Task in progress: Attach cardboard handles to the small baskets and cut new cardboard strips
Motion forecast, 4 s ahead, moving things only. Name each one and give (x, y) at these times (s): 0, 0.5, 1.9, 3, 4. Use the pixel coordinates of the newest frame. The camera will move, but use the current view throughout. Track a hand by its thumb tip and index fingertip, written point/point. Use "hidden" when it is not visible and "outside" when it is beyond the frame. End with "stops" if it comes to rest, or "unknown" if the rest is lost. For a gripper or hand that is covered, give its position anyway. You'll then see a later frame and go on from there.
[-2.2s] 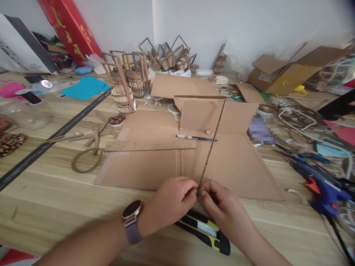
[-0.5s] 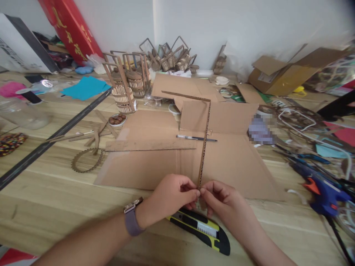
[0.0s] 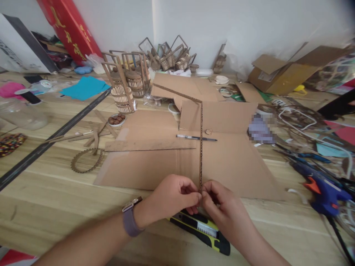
left hand: (202, 198)/(198, 201) (194, 196)/(195, 204) (207, 190)/(198, 200) (205, 196)/(197, 201) (201, 191)/(198, 195)
right hand: (202, 191)/(205, 202) (202, 189)/(206, 201) (208, 194)/(201, 196) (208, 194)/(203, 195) (211, 197)/(205, 196)

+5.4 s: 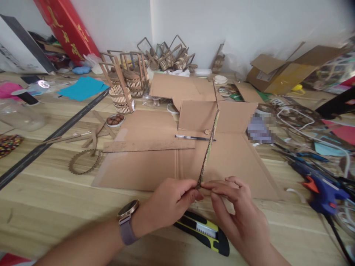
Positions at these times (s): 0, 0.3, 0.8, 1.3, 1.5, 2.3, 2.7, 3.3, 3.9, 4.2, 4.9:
long thin corrugated cardboard strip: (212, 137) (211, 138) (213, 139) (215, 140) (215, 140) (221, 141) (215, 140) (211, 140) (215, 141) (211, 141) (215, 141)
left hand: (201, 191)/(202, 201) (203, 192)/(198, 200) (199, 190)/(202, 200) (199, 189)/(201, 195) (200, 191)/(202, 195) (198, 189)/(198, 199) (200, 189)/(199, 197) (198, 187)/(198, 195) (198, 186)/(199, 194) (198, 187)/(197, 197) (198, 187)/(196, 197)
right hand: (213, 193)/(209, 193) (211, 195)/(207, 196) (212, 193)/(207, 193) (204, 194)/(202, 194) (205, 193)/(202, 193) (211, 194)/(209, 196) stops

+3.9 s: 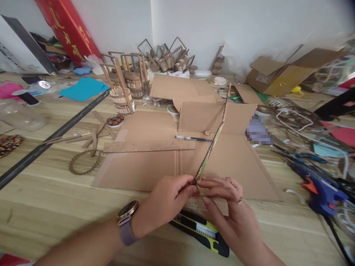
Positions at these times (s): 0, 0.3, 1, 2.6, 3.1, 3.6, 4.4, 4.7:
long thin corrugated cardboard strip: (214, 142) (211, 142) (214, 142) (212, 148) (212, 151) (211, 150) (207, 151) (206, 152)

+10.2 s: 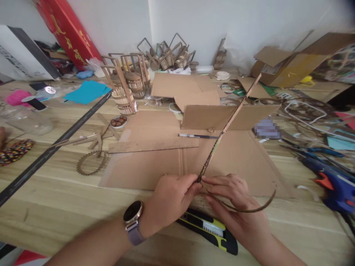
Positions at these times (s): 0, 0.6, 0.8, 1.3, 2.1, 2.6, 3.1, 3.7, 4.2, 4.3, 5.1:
left hand: (198, 184)/(195, 191) (198, 184)/(197, 190) (200, 184)/(197, 186) (197, 184)/(196, 187) (197, 184)/(197, 185) (196, 184)/(198, 185) (198, 185)/(198, 182) (198, 187)/(200, 187) (198, 184)/(199, 181) (198, 184)/(200, 181) (198, 184)/(198, 184)
right hand: (209, 192)/(207, 193) (216, 191)/(212, 193) (214, 192)/(211, 196) (213, 191)/(210, 194) (210, 192)/(209, 193) (218, 190)/(215, 193) (211, 193)/(211, 192) (220, 188)/(218, 191) (213, 194)/(212, 195) stops

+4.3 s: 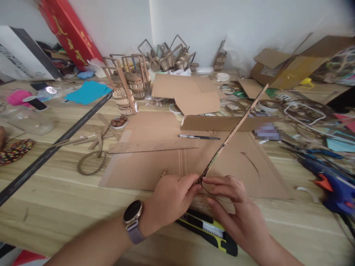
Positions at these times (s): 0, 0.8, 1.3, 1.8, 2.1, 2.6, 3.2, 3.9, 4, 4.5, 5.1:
long thin corrugated cardboard strip: (218, 153) (219, 153) (216, 152) (217, 153) (217, 152) (218, 153) (218, 153) (218, 155) (218, 155) (210, 152) (209, 155)

